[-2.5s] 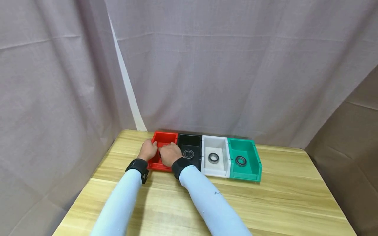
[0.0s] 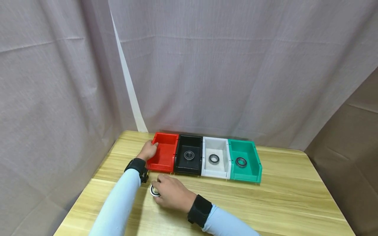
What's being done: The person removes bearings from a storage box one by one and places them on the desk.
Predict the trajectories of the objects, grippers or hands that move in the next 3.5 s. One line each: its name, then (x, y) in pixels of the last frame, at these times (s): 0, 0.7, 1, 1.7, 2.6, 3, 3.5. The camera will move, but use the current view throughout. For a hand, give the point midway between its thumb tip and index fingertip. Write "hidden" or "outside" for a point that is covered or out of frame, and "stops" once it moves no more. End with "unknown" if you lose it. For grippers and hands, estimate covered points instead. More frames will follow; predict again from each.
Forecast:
black and silver ring bearing: (155, 191) (150, 199) (150, 200) (148, 198) stops
right hand: (161, 189) (158, 199) (157, 200) (155, 200) (155, 200) (155, 200) (166, 182)

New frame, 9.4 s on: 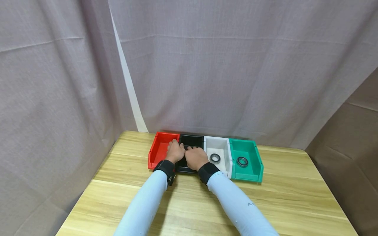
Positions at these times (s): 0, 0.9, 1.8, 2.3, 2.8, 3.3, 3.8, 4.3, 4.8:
black and silver ring bearing: hidden hidden (192, 167) (193, 168) (186, 187) (179, 191) stops
right hand: (194, 158) (192, 156) (194, 167) (195, 169) (190, 186) (183, 192) stops

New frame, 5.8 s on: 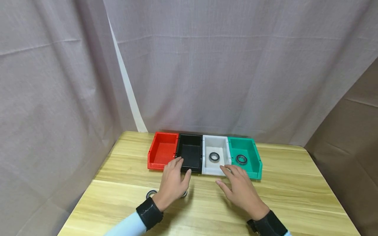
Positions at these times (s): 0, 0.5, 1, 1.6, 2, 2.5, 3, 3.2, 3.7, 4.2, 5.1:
left hand: (193, 164) (197, 169) (207, 157) (210, 148) stops
right hand: (225, 173) (224, 172) (227, 172) (228, 169) (226, 169) (226, 166) (220, 158) (217, 157) (214, 159) (214, 159) (218, 159)

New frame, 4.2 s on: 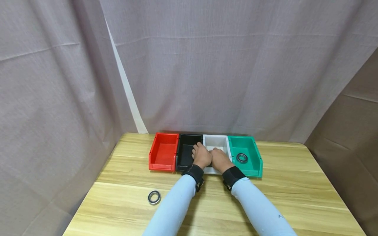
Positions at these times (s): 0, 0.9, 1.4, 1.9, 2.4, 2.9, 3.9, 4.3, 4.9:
black and silver ring bearing: hidden (214, 157) (219, 175) (217, 182) (212, 194) (211, 195) (213, 195) (216, 195) (216, 195)
left hand: (211, 148) (211, 147) (210, 146) (210, 146) (210, 146) (210, 147) (209, 146) (211, 155) (212, 177)
right hand: (215, 158) (219, 158) (222, 176) (220, 184) (218, 196) (216, 196) (214, 189) (225, 172) (241, 178)

